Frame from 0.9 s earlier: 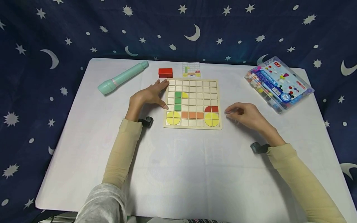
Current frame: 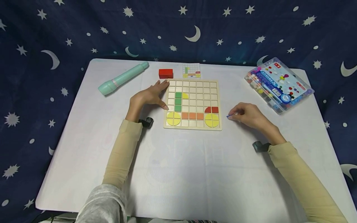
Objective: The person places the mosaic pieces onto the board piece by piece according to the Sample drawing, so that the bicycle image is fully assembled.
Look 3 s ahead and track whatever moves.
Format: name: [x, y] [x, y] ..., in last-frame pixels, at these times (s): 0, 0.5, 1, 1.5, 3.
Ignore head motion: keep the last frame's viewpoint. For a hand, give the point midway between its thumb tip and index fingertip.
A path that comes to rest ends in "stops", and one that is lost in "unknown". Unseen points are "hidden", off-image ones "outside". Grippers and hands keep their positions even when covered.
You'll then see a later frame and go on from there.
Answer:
small blue mosaic piece: [229, 117] [230, 118] [222, 117] [213, 116] hidden
right hand: [232, 116] [231, 118] [225, 118] [216, 118] unknown

